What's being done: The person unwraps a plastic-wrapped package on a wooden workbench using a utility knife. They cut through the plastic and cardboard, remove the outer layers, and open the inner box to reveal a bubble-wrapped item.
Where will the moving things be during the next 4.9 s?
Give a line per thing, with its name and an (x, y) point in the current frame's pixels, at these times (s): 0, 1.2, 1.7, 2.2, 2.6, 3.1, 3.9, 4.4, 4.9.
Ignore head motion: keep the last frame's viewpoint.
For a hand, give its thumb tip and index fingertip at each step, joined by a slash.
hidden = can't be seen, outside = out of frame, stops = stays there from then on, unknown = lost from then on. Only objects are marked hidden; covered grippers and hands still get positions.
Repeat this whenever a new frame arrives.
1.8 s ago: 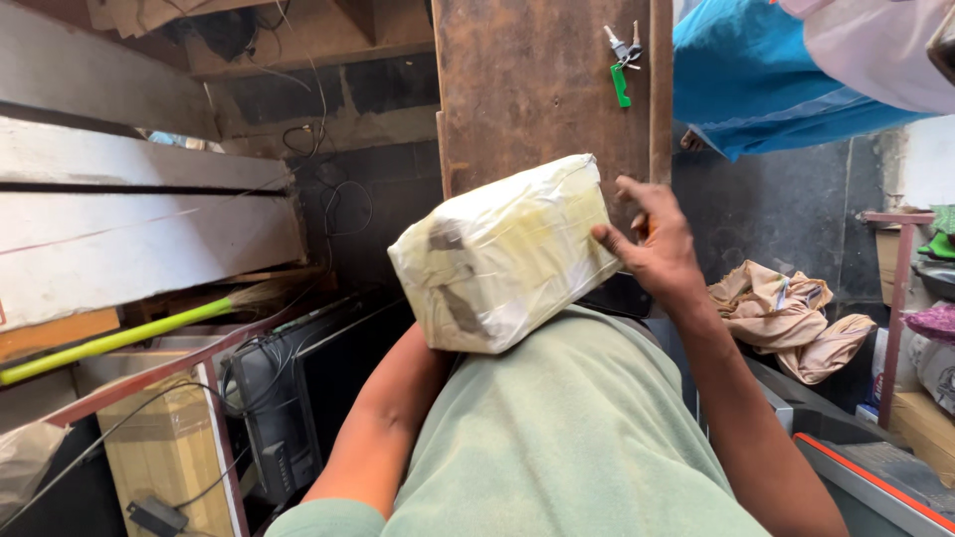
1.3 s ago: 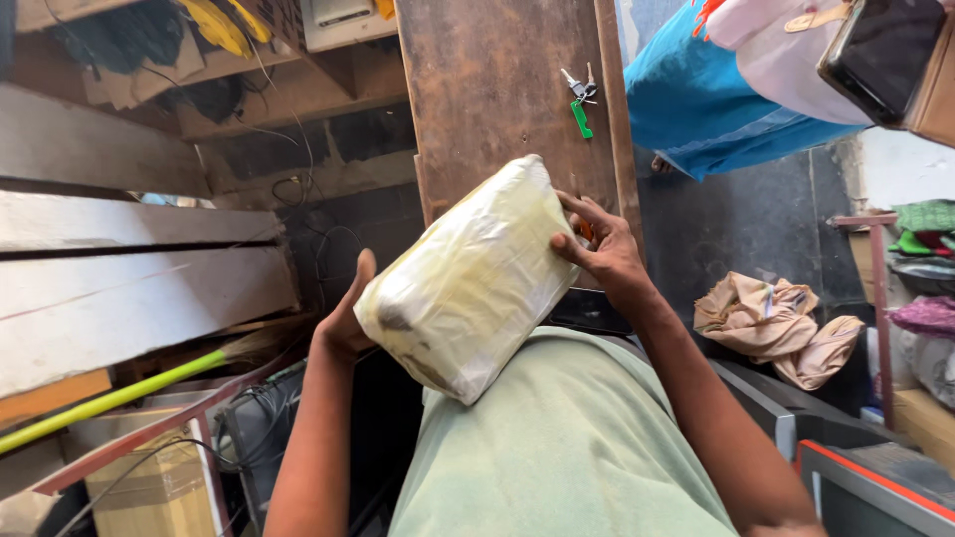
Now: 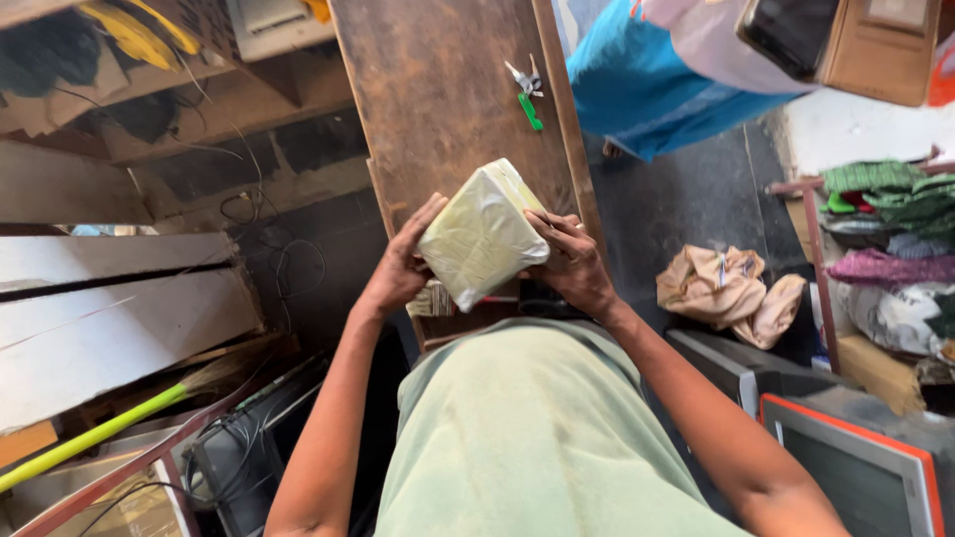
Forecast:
package wrapped in pale yellow plastic: (483, 234) (463, 200) (461, 183) (477, 191) (469, 194) (465, 197) (472, 181) (479, 169) (453, 177)
orange utility knife: hidden hidden (507, 219) (537, 228) (562, 235) stops
left hand: (442, 276)/(445, 207) (435, 202)/(430, 192) (442, 209)/(413, 173) (478, 230)/(428, 185) (481, 246)/(423, 193) (478, 246)/(418, 202) (482, 235)/(425, 190) (489, 236)/(446, 179) (457, 240)/(409, 197)
right hand: (521, 280)/(524, 220) (509, 201)/(502, 192) (489, 220)/(500, 200) (541, 251)/(549, 220) (490, 230)/(504, 202) (487, 231)/(502, 201) (520, 194)/(506, 191) (525, 192)/(511, 194) (500, 191)/(490, 198)

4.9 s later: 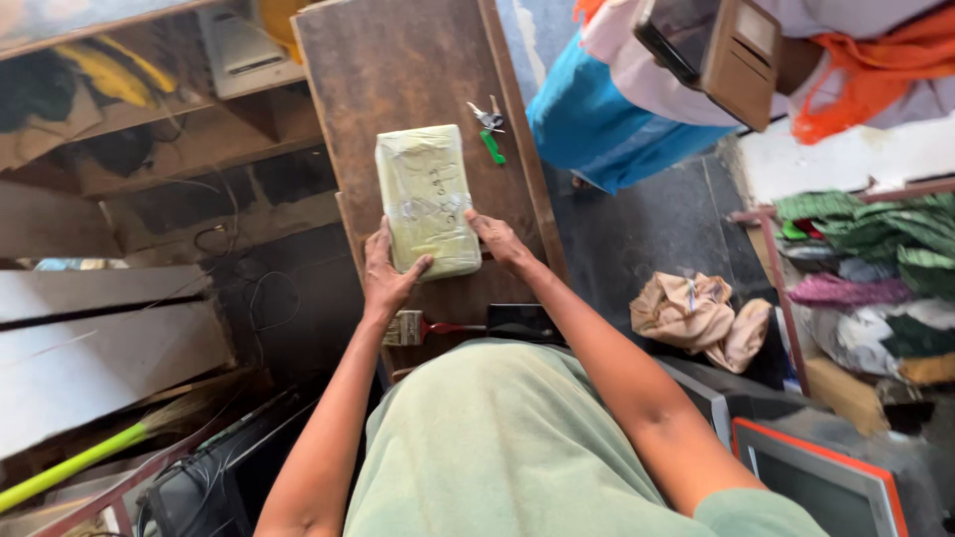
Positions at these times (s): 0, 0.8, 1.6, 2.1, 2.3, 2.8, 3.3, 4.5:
package wrapped in pale yellow plastic: (427, 201) (428, 200) (451, 209) (450, 194) (449, 191) (449, 184) (451, 187) (451, 196)
orange utility knife: (532, 259) (532, 259) hidden hidden hidden (518, 227) (530, 229) (448, 183)
left hand: (430, 263)/(383, 221) (420, 254)/(389, 236) (464, 275)/(397, 240) (444, 205)/(415, 154) (441, 192)/(411, 146) (411, 198)/(404, 183) (403, 255)/(405, 257) (433, 259)/(434, 261)
right hand: (473, 216)/(464, 222) (467, 245)/(465, 232) (473, 248)/(478, 219) (467, 204)/(469, 164) (452, 200)/(447, 158) (520, 229)/(525, 213) (537, 232)/(538, 224) (469, 192)/(475, 189)

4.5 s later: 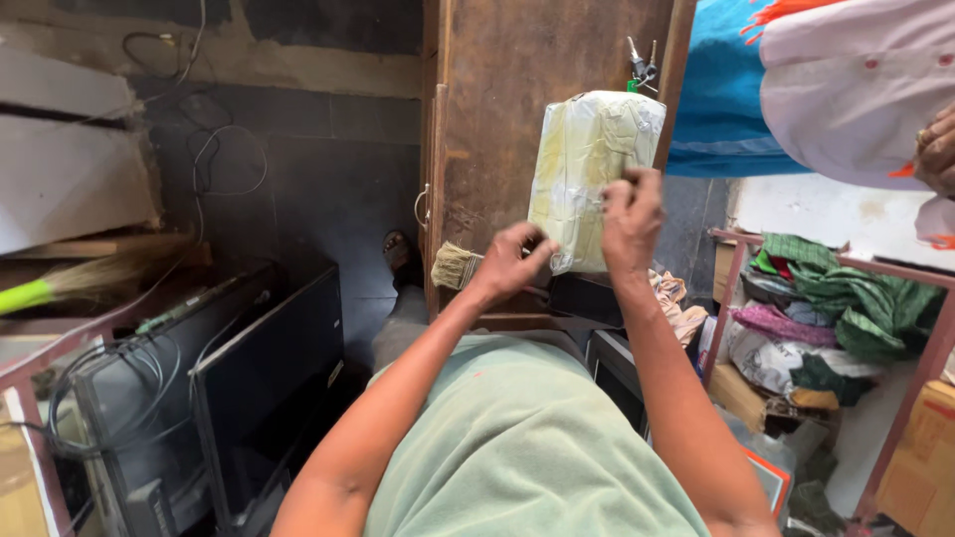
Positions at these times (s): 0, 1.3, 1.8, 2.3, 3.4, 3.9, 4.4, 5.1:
package wrapped in pale yellow plastic: (594, 179) (551, 167) (553, 162) (560, 157) (566, 150) (558, 151) (560, 153) (575, 151)
orange utility knife: (627, 176) (573, 127) (591, 119) (635, 119) (580, 102) (572, 161) (578, 192) (586, 236)
left hand: (550, 240)/(538, 239) (546, 120)/(530, 77) (555, 105)/(532, 62) (546, 92)/(541, 53) (573, 106)/(588, 80) (566, 107)/(584, 82) (568, 105)/(588, 81) (574, 188)/(572, 102)
right hand: (623, 186)/(623, 182) (572, 122)/(570, 123) (590, 114)/(587, 110) (638, 116)/(628, 115) (588, 106)/(589, 101) (579, 162)/(580, 162) (565, 263)/(567, 254) (597, 230)/(597, 230)

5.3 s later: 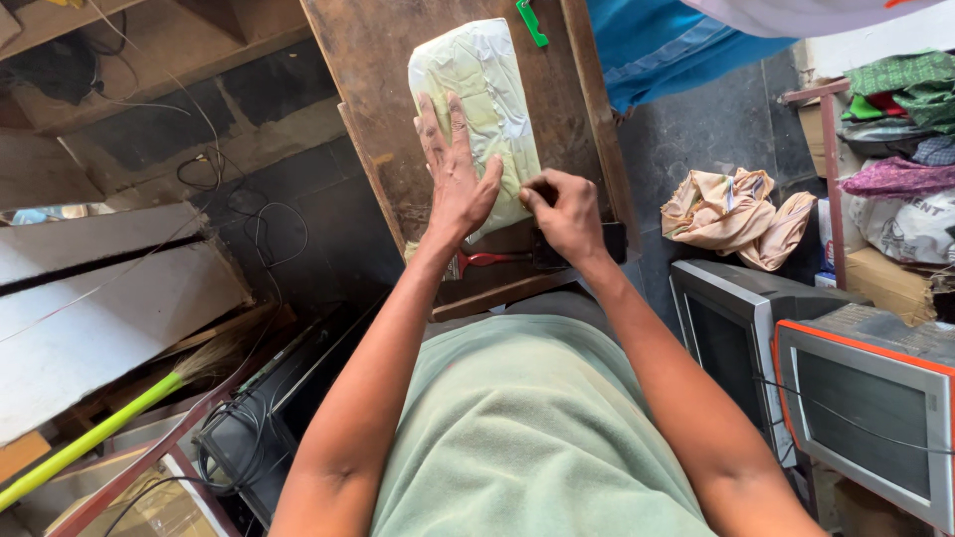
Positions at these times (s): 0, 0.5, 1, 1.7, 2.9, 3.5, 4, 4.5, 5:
orange utility knife: (537, 191) (533, 145) (561, 162) hidden hidden hidden hidden hidden hidden
left hand: (498, 161)/(449, 92) (527, 192)/(453, 122) (512, 197)/(463, 139) (506, 198)/(499, 199) (489, 126)/(465, 116) (480, 118)/(475, 126) (479, 120)/(473, 124) (468, 79)/(446, 72) (461, 60)/(449, 55)
right hand: (525, 189)/(527, 186) (518, 149)/(523, 152) (562, 164)/(555, 171) (516, 171)/(515, 161) (492, 104)/(496, 97) (503, 49)/(515, 37) (481, 62)/(484, 59) (485, 42)/(490, 32) (463, 29)/(471, 28)

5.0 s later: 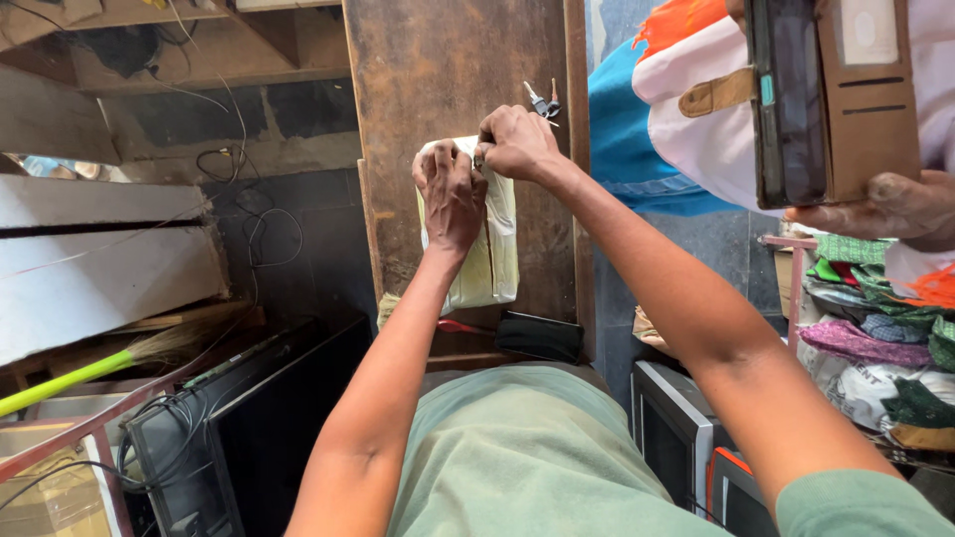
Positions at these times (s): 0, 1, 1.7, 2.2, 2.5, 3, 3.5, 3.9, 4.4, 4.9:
package wrapped in pale yellow plastic: (470, 222) (480, 278) (477, 259) (473, 233) (478, 252) (484, 224) (493, 211) (483, 223) (466, 237) (464, 231)
orange utility knife: hidden hidden (510, 357) (514, 336) (533, 290) (514, 206) (495, 123) (508, 125) hidden hidden
left hand: (475, 176)/(466, 169) (490, 353)/(503, 329) (493, 312)/(490, 305) (471, 293)/(452, 271) (476, 270)/(459, 256) (477, 175)/(457, 152) (465, 163)/(459, 149) (462, 152)/(458, 150) (475, 156)/(471, 153) (476, 151)/(472, 146)
right hand: (484, 147)/(492, 147) (524, 334)/(522, 329) (516, 356)/(513, 348) (515, 340)/(510, 343) (508, 290)/(529, 282) (501, 159)/(516, 155) (510, 137)/(514, 135) (512, 141)/(519, 146) (513, 159)/(518, 158) (505, 140)/(513, 146)

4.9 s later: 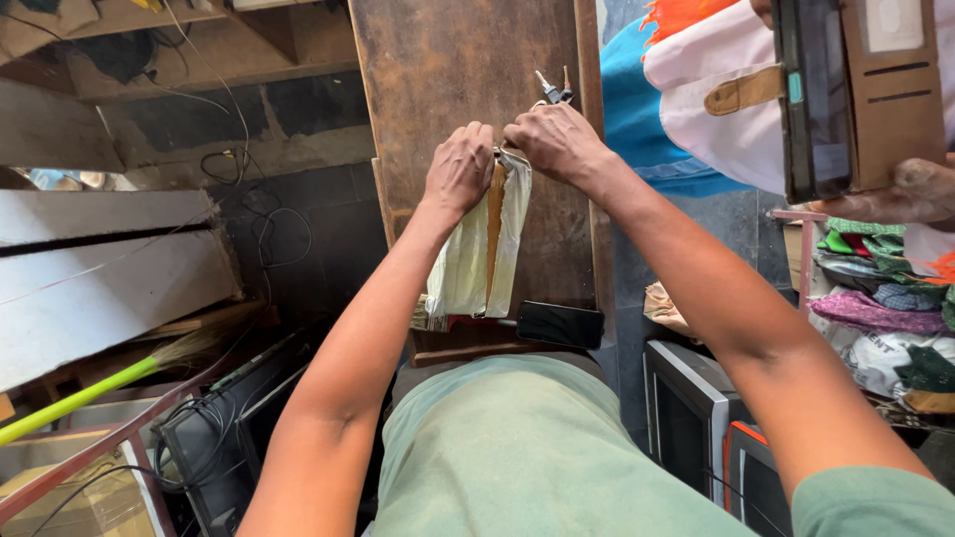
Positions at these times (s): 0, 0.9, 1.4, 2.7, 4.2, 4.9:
package wrapped in pale yellow plastic: (479, 233) (477, 238) (482, 238) (476, 219) (483, 228) (490, 200)
orange utility knife: hidden (520, 144) (532, 153) (550, 282) hidden hidden
left hand: (488, 153)/(483, 147) (480, 150)/(473, 148) (500, 188)/(504, 158) (500, 317)/(508, 291) (489, 311)/(491, 306) (488, 273)/(498, 265)
right hand: (517, 141)/(524, 146) (502, 151)/(526, 151) (528, 151)/(537, 154) (537, 284)/(543, 281) (498, 308)/(499, 297) (507, 285)/(509, 272)

